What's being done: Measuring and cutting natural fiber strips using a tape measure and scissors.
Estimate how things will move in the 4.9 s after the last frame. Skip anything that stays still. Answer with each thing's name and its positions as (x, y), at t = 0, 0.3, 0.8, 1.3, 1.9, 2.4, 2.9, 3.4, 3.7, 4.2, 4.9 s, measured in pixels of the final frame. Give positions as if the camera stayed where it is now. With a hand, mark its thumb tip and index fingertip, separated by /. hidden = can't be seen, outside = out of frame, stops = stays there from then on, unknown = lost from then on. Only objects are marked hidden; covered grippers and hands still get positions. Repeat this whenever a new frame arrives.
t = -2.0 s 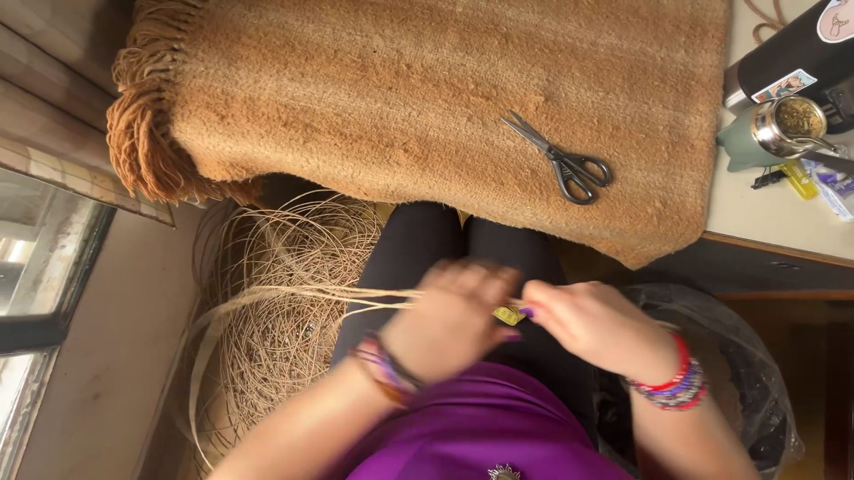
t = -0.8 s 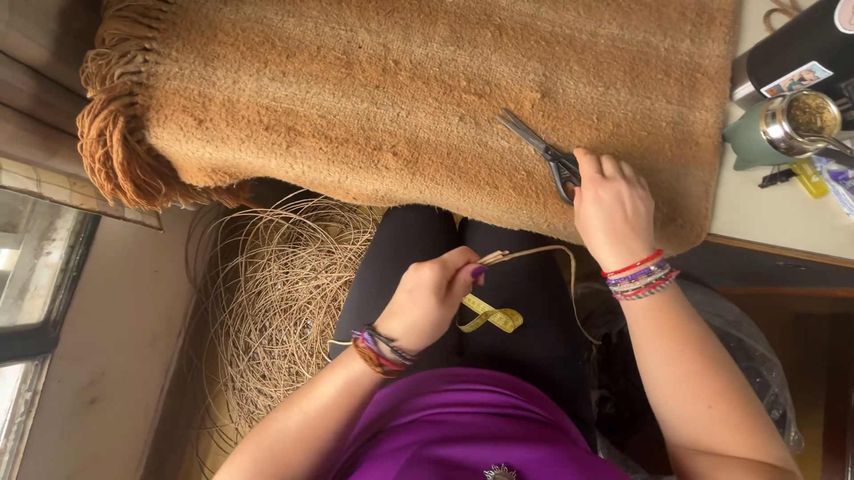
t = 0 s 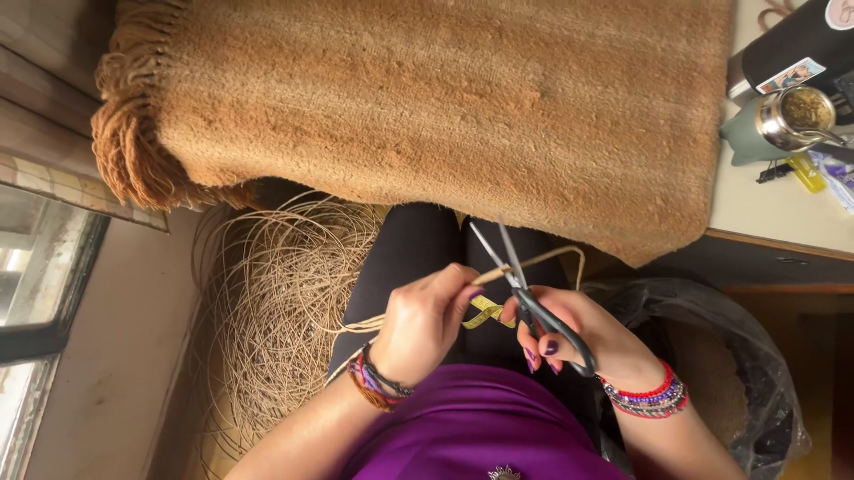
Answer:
black-handled scissors: (526, 296) (522, 303) (564, 175) (558, 170) stops
bundle of tan fiber strips: (427, 300) (432, 305) (456, 284) (463, 246) (467, 244) (506, 276) (491, 249) (458, 262) (482, 303) (503, 269) (502, 288)
long tan fiber cord: (574, 251) (550, 248) (549, 304) (507, 251) (530, 337) (534, 376) hidden hidden hidden hidden hidden
left hand: (476, 286)/(479, 289) (486, 310)/(486, 325) (480, 280)/(480, 301) (478, 236)/(484, 258) (474, 234)/(492, 245) (511, 280)/(526, 305) (493, 244)/(514, 272) (287, 178)/(305, 180) (379, 247)/(379, 183) (382, 272)/(405, 246) (439, 297)/(422, 287)
right hand: (536, 345)/(513, 326) (524, 340)/(520, 341) (560, 229)/(580, 186) (505, 278)/(497, 282) (526, 268)/(517, 248) (515, 268)/(499, 240) (524, 270)/(497, 256) (570, 309)/(551, 295) (571, 322)/(562, 300) (697, 319)/(681, 288) (669, 323)/(677, 326)

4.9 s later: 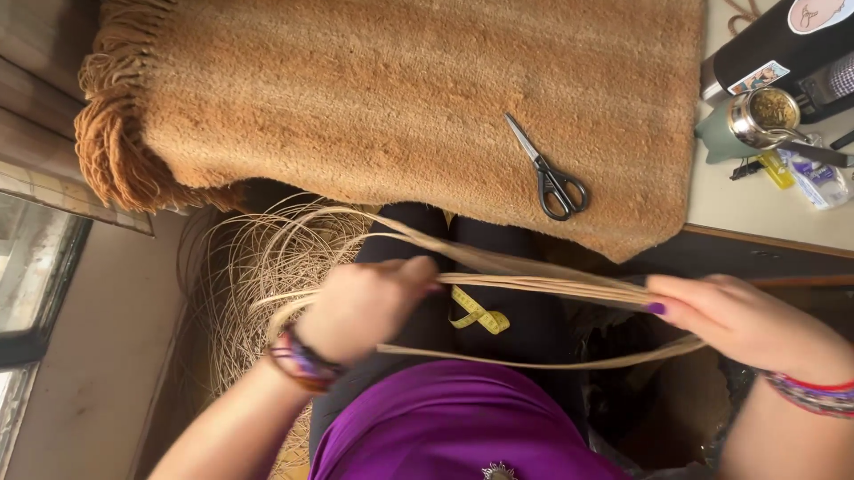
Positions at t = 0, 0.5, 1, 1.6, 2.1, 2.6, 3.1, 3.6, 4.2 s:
bundle of tan fiber strips: (494, 281) (412, 321) (473, 285) (466, 291) (472, 290) (380, 309) (448, 287) (435, 278) (441, 276)
left hand: (432, 291)/(415, 281) (559, 338)/(535, 306) (427, 306)/(419, 271) (390, 295)/(368, 293) (447, 300)/(451, 299) (528, 329)/(522, 285) (432, 304)/(429, 264) (397, 283)/(378, 282) (408, 282)/(423, 274)
right hand: (655, 312)/(662, 315) (559, 323)/(567, 324) (640, 317)/(649, 327) (661, 328)/(669, 333) (618, 314)/(610, 312) (530, 313)/(503, 302) (566, 312)/(571, 311) (592, 312)/(607, 314) (579, 298)/(548, 278)

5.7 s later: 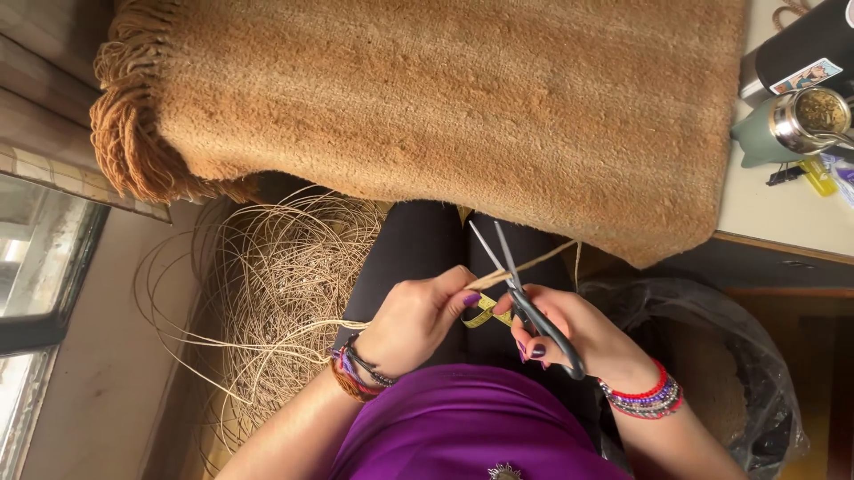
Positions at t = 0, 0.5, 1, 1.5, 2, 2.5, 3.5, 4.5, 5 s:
black-handled scissors: (522, 296) (532, 305) (578, 141) stops
yellow tape measure: (483, 311) (483, 311) (483, 311) (483, 311) (490, 308) (460, 326) (438, 338) (459, 350) (456, 314)
bundle of tan fiber strips: (380, 323) (376, 328) (371, 327) (203, 343) hidden hidden hidden hidden hidden
long tan fiber cord: (571, 245) (556, 254) (557, 271) (530, 256) (519, 272) (481, 303) (523, 315) (480, 333) (472, 322)
left hand: (473, 291)/(471, 301) (486, 303)/(476, 329) (479, 278)/(474, 313) (383, 274)/(363, 232) (486, 291)/(483, 289) (488, 289)/(480, 286) (417, 330)/(417, 337) (462, 342)/(474, 339) (468, 318)/(469, 307)
right hand: (520, 348)/(502, 316) (541, 351)/(521, 347) (595, 196)/(578, 169) (545, 286)/(523, 277) (540, 292)/(535, 292) (496, 318)/(495, 323) (550, 320)/(547, 337) (515, 356)/(515, 370) (495, 333)/(491, 341)

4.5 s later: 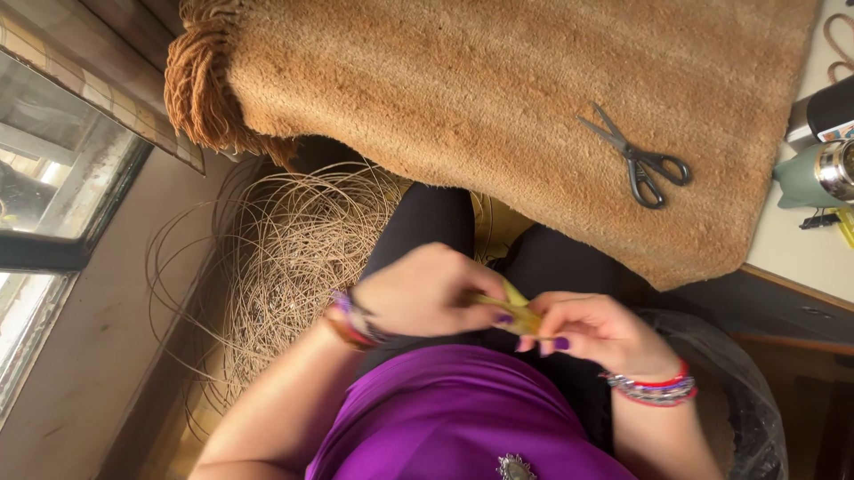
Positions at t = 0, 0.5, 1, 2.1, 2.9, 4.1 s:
yellow tape measure: (518, 311) (517, 279) (507, 281) (494, 276) (484, 251) (533, 301)
long tan fiber cord: (514, 315) (504, 306) (499, 295) (501, 270) (488, 247) (515, 288)
left hand: (498, 319)/(509, 319) (505, 299)/(506, 290) (489, 272)/(490, 262) (502, 276)/(496, 260) (367, 178)/(362, 183) (404, 259)/(403, 266)
right hand: (548, 340)/(542, 356) (527, 319)/(519, 327) (528, 306)/(523, 316) (525, 290)/(522, 305) (607, 318)/(597, 328) (659, 339)/(640, 338)

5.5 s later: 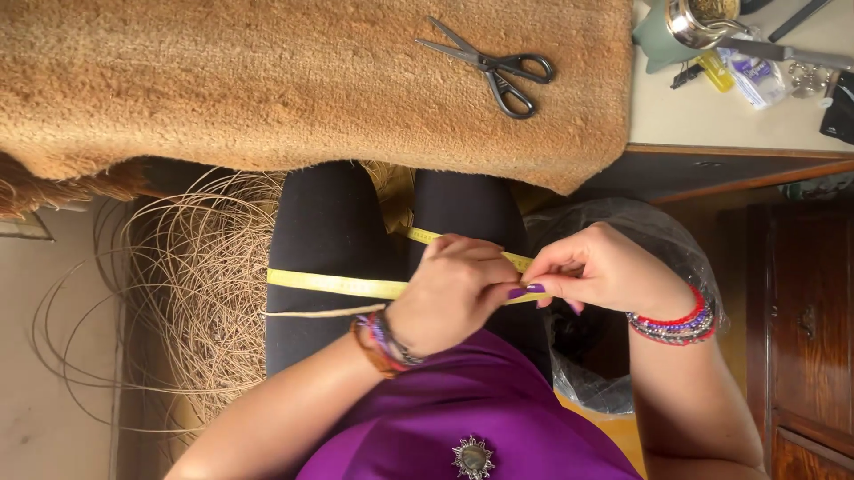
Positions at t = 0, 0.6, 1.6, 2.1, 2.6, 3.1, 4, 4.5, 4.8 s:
yellow tape measure: (394, 289) (486, 267) (402, 274) (366, 267) (380, 271) (273, 285) stops
long tan fiber cord: (340, 312) (472, 269) (414, 268) (383, 258) (423, 237) (452, 250) (424, 325) (420, 229) (361, 214)
left hand: (521, 288)/(514, 292) (398, 281)/(401, 278) (348, 285)/(344, 293) (317, 281)/(308, 302) (382, 273)/(379, 272) (450, 250)/(453, 265) (445, 259)/(445, 234) (387, 202)/(391, 199) (161, 175)/(165, 158)
right hand: (537, 288)/(524, 289) (562, 262)/(552, 268) (485, 252)/(470, 252) (449, 234)/(439, 235) (472, 227)/(456, 227) (464, 247)/(455, 246) (449, 252)/(425, 260) (448, 247)/(432, 254) (527, 249)/(508, 251)

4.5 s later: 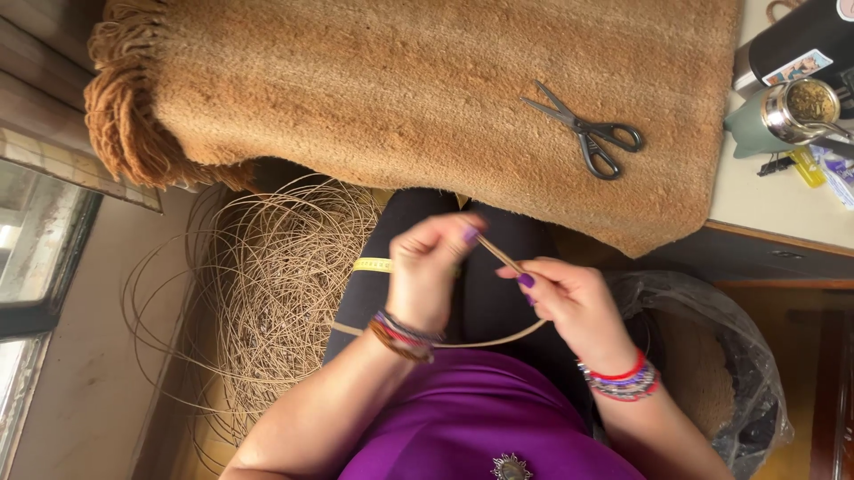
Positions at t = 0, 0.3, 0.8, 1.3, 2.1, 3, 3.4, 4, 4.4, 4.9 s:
yellow tape measure: (374, 265) (374, 265) (374, 265) (374, 265) (374, 265) (374, 265) (374, 265) (398, 295) (347, 288) (362, 297)
long tan fiber cord: (500, 256) (449, 233) (412, 288) (493, 266) (378, 296) (446, 258) (403, 240) (404, 223) (415, 235) (426, 237)
left hand: (478, 226)/(481, 225) (302, 169)/(306, 157) (544, 319)/(543, 272) (409, 279)/(409, 219) (494, 299)/(492, 272) (428, 266)/(429, 266) (376, 251)/(362, 220) (435, 293)/(426, 299) (481, 302)/(475, 305) (499, 318)/(502, 312)
right hand: (523, 278)/(506, 281) (593, 297)/(573, 296) (548, 303)/(546, 310) (597, 294)/(579, 298) (503, 289)/(497, 293) (475, 263)/(464, 267) (437, 246)/(431, 250) (470, 256)/(460, 265) (482, 273)/(467, 279) (501, 276)/(490, 283)

